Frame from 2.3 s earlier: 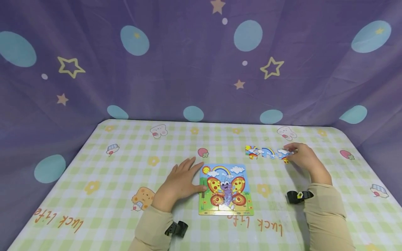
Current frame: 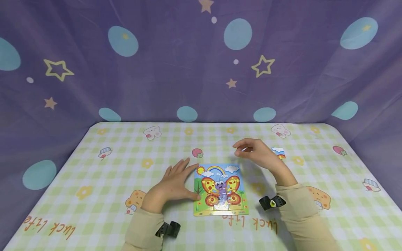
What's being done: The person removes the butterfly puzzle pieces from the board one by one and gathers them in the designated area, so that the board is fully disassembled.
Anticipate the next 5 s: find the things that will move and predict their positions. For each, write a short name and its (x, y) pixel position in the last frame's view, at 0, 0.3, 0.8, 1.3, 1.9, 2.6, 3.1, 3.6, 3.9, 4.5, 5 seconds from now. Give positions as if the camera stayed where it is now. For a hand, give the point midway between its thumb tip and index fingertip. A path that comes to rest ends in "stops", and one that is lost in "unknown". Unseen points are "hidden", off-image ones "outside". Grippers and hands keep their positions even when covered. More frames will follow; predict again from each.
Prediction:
right hand: (230, 150) (222, 155) (203, 175) (202, 183) (201, 188) (202, 187) (201, 183) (201, 180) (201, 181) (201, 185) (202, 184)

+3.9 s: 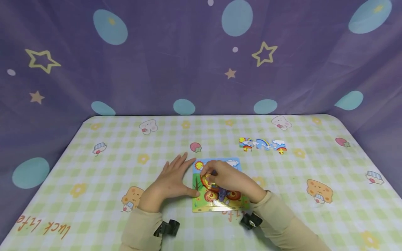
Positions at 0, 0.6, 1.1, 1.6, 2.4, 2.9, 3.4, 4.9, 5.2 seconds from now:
puzzle piece with yellow wing and green plant: (203, 181) (202, 181) (202, 181) (204, 179) (236, 157) (247, 150) (250, 151) (248, 158) (249, 158)
right hand: (200, 178) (199, 182) (200, 181) (203, 177) (230, 155) (242, 149) (245, 148) (245, 155) (245, 154)

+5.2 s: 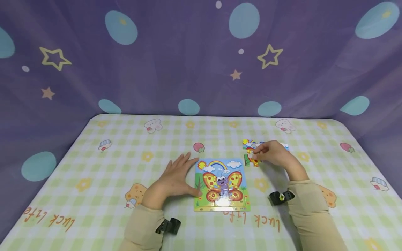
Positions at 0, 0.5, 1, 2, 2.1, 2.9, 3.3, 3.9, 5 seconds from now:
right hand: (248, 156) (244, 153) (233, 159) (218, 178) (218, 179) stops

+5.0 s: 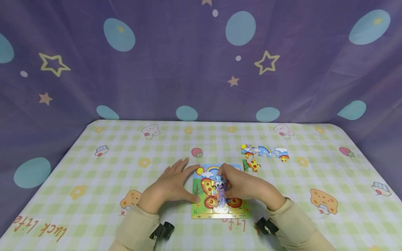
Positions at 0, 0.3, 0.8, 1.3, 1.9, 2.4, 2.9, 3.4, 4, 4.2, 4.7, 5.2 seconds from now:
puzzle piece with purple butterfly face: (220, 186) (220, 186) (220, 185) (220, 185) (220, 186) (221, 182) (229, 178) (240, 172) (252, 166) (256, 165) (264, 160) (267, 161)
right hand: (217, 186) (217, 186) (215, 185) (214, 183) (217, 179) (217, 177) (226, 172) (237, 166) (249, 161) (253, 159) (261, 154) (264, 155)

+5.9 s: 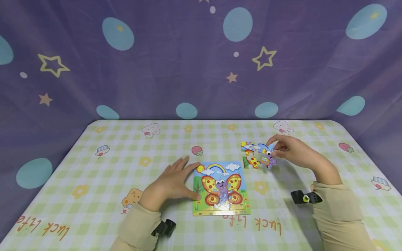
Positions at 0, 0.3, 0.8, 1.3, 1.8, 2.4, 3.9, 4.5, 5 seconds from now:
right hand: (264, 151) (263, 152) (262, 155) (261, 157) (261, 157) (261, 157) (249, 157) (244, 159) (240, 162)

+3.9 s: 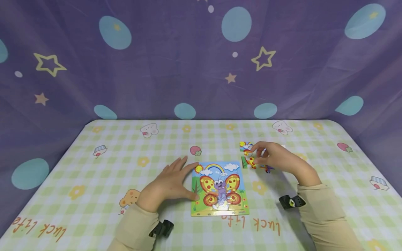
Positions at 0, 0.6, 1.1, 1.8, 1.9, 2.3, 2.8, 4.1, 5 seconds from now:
right hand: (247, 157) (242, 159) (238, 163) (231, 168) (230, 169) (227, 174) (226, 181) (226, 186) (225, 186)

